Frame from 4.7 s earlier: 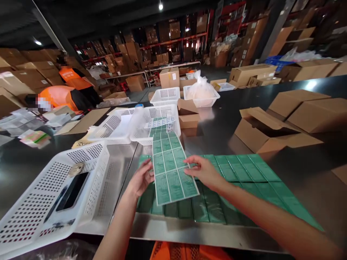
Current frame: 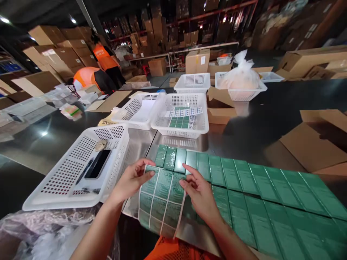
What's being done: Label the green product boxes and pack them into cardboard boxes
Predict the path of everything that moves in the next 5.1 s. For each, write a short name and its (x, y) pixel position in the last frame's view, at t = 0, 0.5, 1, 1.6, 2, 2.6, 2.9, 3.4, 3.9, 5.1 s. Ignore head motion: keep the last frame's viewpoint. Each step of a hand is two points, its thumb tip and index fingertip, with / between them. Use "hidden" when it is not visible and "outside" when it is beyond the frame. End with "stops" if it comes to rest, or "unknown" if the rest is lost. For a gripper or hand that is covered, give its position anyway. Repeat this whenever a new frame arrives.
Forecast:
sheet of green labels: (161, 200) (153, 207) (131, 206) (124, 237) (129, 233) (133, 239) (135, 241) (134, 240) (135, 242) (135, 231)
green label sticker 1: hidden (167, 196) (151, 245) (148, 184) (150, 184) (150, 166) (148, 168) (148, 170) (149, 170) (151, 186)
left hand: (155, 172)/(155, 167) (149, 179)/(146, 181) (126, 184)/(124, 186) (143, 190)/(139, 203) (146, 191)/(140, 202) (149, 194)/(139, 210) (147, 198)/(140, 200) (149, 196)/(145, 190) (148, 200)/(144, 191) (144, 192)/(142, 200)
right hand: (181, 178)/(181, 164) (174, 187)/(172, 189) (166, 238)/(163, 239) (149, 175)/(154, 176) (152, 173)/(155, 176) (156, 161)/(159, 164) (154, 163)/(157, 167) (153, 165)/(155, 169) (154, 165)/(156, 169) (153, 175)/(155, 178)

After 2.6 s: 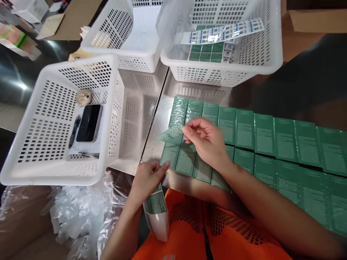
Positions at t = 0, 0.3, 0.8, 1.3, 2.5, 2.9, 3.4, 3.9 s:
sheet of green labels: (157, 212) (160, 213) (160, 214) (161, 215) (160, 209) (161, 208) stops
green label sticker 1: (171, 134) (168, 136) (168, 138) (171, 137) (171, 154) stops
left hand: (168, 163)/(158, 179) (165, 167)/(156, 168) (168, 165)/(160, 156) (167, 169)/(159, 157) (162, 162)/(160, 170) stops
right hand: (182, 127)/(185, 130) (178, 130)/(180, 133) (176, 132)/(177, 135) (177, 132)/(177, 135) (172, 142)/(175, 145) stops

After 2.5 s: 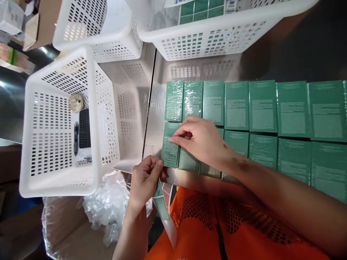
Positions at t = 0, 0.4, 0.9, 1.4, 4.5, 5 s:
sheet of green labels: (164, 212) (166, 210) (166, 208) (168, 208) hidden (245, 193)

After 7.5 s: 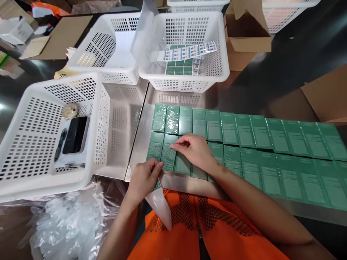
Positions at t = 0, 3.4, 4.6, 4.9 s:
sheet of green labels: (159, 204) (174, 179) (168, 218) (169, 215)
green label sticker 2: (168, 155) (177, 151) stops
green label sticker 3: hidden (177, 172) (185, 158) (185, 157)
left hand: (162, 162)/(156, 174) (177, 163)/(171, 159) (181, 167)/(176, 180) (179, 166)/(174, 179)
right hand: (171, 145)/(174, 147) (176, 182)/(175, 181) (187, 147)/(190, 149) (186, 148)/(189, 151)

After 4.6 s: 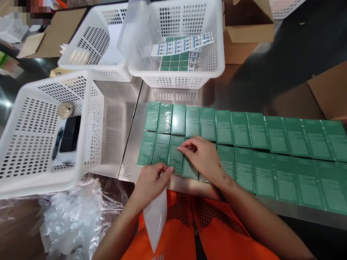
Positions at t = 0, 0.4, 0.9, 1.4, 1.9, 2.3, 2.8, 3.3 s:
sheet of green labels: (155, 217) (156, 214) (159, 214) (141, 182) (158, 170) (159, 180) (148, 175) (160, 226)
green label sticker 4: hidden hidden hidden hidden hidden (181, 177) (178, 240) (200, 170)
left hand: (172, 167)/(166, 179) (170, 165)/(164, 178) (170, 166)/(164, 178) (97, 147)/(115, 154) (144, 172)/(129, 145) (140, 167)/(141, 171) (130, 153)/(128, 153) (182, 171)/(181, 173)
right hand: (179, 147)/(181, 149) (178, 147)/(181, 150) (178, 147)/(183, 145) (156, 211)/(156, 170) (181, 165)/(176, 153) (184, 168)/(179, 162) (201, 233)/(194, 241) (203, 157)/(204, 155)

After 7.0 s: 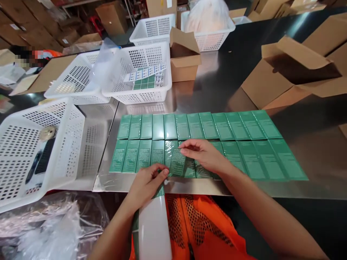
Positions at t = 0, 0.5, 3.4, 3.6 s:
sheet of green labels: (152, 227) (158, 228) (160, 182) (168, 208)
green label sticker 6: hidden hidden (223, 178) (202, 161)
left hand: (168, 169)/(167, 175) (166, 170)/(162, 180) (149, 153)/(147, 155) (158, 163)/(157, 173)
right hand: (180, 150)/(178, 150) (174, 152)/(173, 131) (229, 176)/(226, 180) (212, 151)/(213, 153)

